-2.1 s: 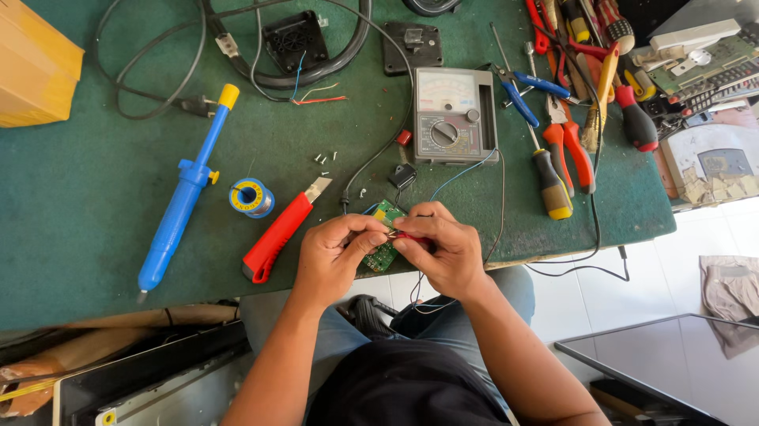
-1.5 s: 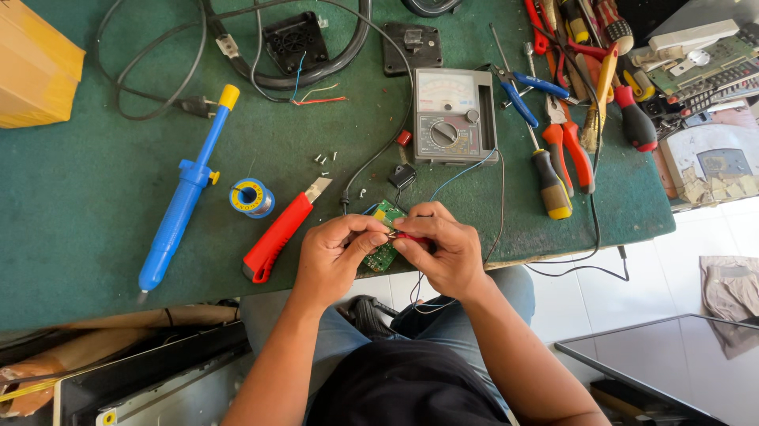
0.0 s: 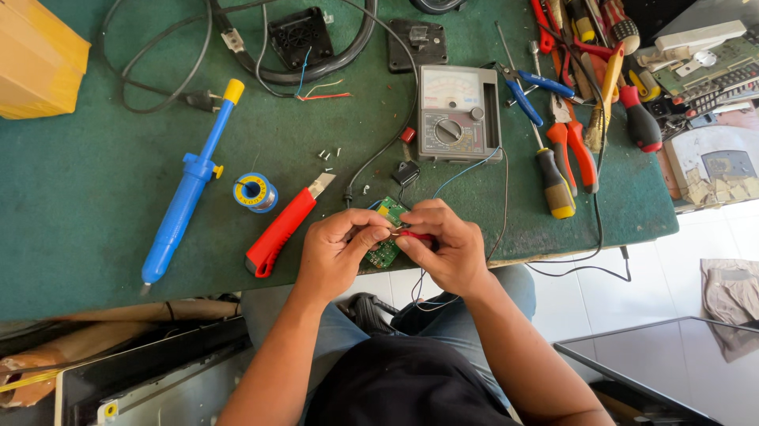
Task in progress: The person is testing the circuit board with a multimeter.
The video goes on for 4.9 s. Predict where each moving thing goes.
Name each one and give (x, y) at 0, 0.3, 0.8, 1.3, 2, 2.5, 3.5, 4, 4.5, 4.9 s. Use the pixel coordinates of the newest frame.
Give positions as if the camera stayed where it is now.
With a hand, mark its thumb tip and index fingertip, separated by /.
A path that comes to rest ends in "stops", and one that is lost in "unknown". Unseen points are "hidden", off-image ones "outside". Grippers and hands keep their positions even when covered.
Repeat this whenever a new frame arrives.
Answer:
red multimeter probe: (415, 237) (414, 238) (415, 237) (415, 238) (416, 237) (416, 237) (415, 237) (424, 253) (433, 270) (402, 344)
black multimeter probe: (406, 226) (405, 228) (405, 229) (405, 229) (406, 225) (406, 227) (407, 228) (426, 202) (437, 251) (411, 300)
left hand: (385, 226)/(387, 223) (386, 227)/(387, 222) (385, 227)/(387, 223) (386, 228)/(388, 223) (389, 229)/(388, 220) (390, 230)/(388, 222) (387, 232)/(387, 227) (326, 247)/(327, 247) (317, 260)/(325, 254) (391, 339)/(398, 331)
right hand: (398, 239)/(402, 219) (398, 241)/(402, 222) (398, 239)/(401, 222) (398, 239)/(401, 222) (401, 237)/(404, 218) (399, 239)/(401, 218) (397, 241)/(400, 220) (419, 219)/(426, 191) (440, 277)/(435, 238) (435, 349)/(410, 289)

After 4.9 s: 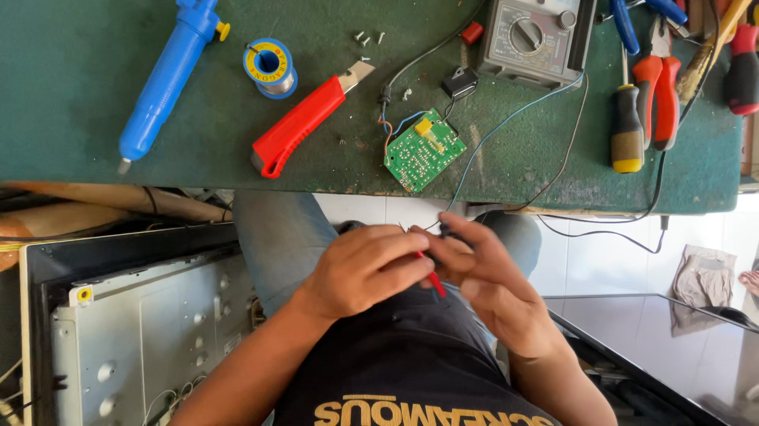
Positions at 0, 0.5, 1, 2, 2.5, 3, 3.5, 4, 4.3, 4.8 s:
red multimeter probe: (432, 277) (357, 202) (357, 170) (379, 204) (381, 202) stops
black multimeter probe: (447, 231) (512, 227) (495, 183) (475, 191) stops
left hand: (420, 270)/(429, 262) (373, 199)/(384, 186) (373, 161)/(381, 136) (407, 188)/(407, 184) (407, 189)/(409, 185) (407, 189)/(410, 184) stops
right hand: (467, 288)/(446, 219) (527, 214)/(546, 189) (448, 172)/(442, 152) (438, 180)/(435, 183) (436, 181)/(434, 184) (438, 179)/(437, 184) stops

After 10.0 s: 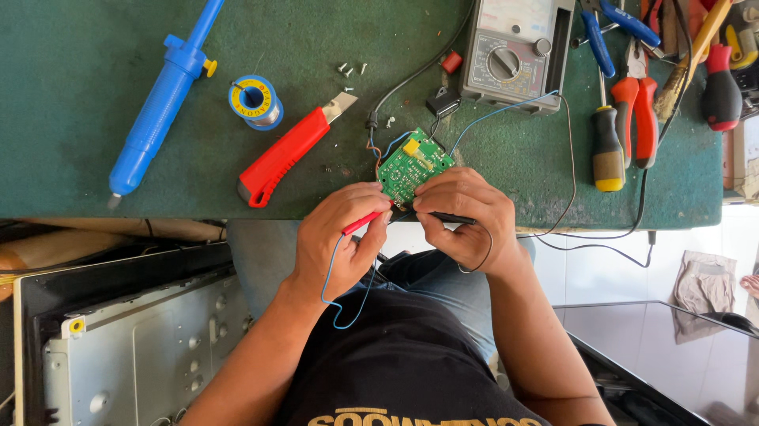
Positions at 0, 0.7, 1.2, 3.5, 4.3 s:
green circuit board: (414, 169) (414, 169) (414, 169) (410, 165) (381, 186)
orange-handled soldering iron: hidden hidden hidden outside (560, 199)
left hand: (390, 210)/(389, 206) (390, 209)/(390, 207) (389, 210)/(391, 207) (385, 177)/(395, 156) (338, 184)/(337, 141)
right hand: (417, 207)/(419, 213) (418, 207)/(417, 213) (419, 206)/(419, 212) outside (471, 258)/(552, 232)

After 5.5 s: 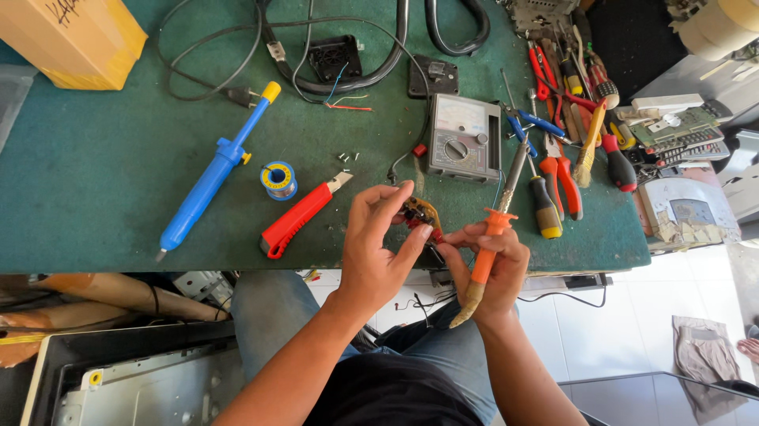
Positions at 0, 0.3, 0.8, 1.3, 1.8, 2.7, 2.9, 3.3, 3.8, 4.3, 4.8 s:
green circuit board: (422, 219) (422, 222) (429, 219) (396, 249) (391, 257) (394, 265) stops
orange-handled soldering iron: (496, 227) (494, 231) (502, 232) (439, 267) (439, 277) (443, 305) (444, 306) (439, 303) (435, 303) stops
left hand: (426, 227)/(407, 182) (423, 228)/(401, 194) (427, 226)/(403, 195) (380, 275)/(367, 251) (375, 285)/(366, 273) (373, 292)/(369, 283) (373, 293)/(369, 283) (371, 291)/(368, 282) stops
right hand: (441, 249)/(488, 241) (442, 251)/(483, 245) (449, 246)/(487, 245) (418, 285)/(419, 285) (423, 318)/(432, 297) (448, 316)/(458, 304) (448, 316)/(458, 305) (445, 314)/(452, 305) (440, 314)/(445, 303) stops

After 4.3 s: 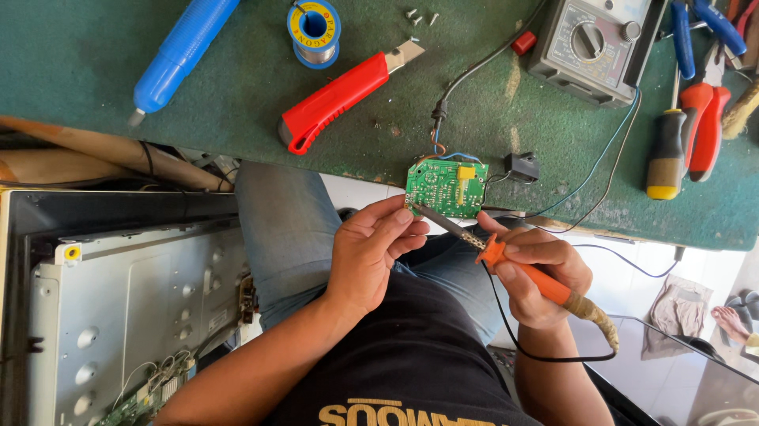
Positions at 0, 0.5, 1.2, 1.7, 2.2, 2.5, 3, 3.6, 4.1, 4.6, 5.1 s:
orange-handled soldering iron: (496, 252) (496, 252) (497, 252) (501, 253) (503, 254) (503, 254) (498, 253) (494, 256) (492, 256) (491, 257) (528, 189)
right hand: (500, 268)/(511, 257) (500, 265)/(510, 256) (500, 267)/(511, 256) (504, 266)/(514, 256) (510, 266)/(520, 256) (510, 266)/(519, 257) (504, 267)/(513, 257) (495, 271)/(507, 260) (494, 272)/(506, 262) (493, 271)/(506, 263) (471, 252)/(511, 206)

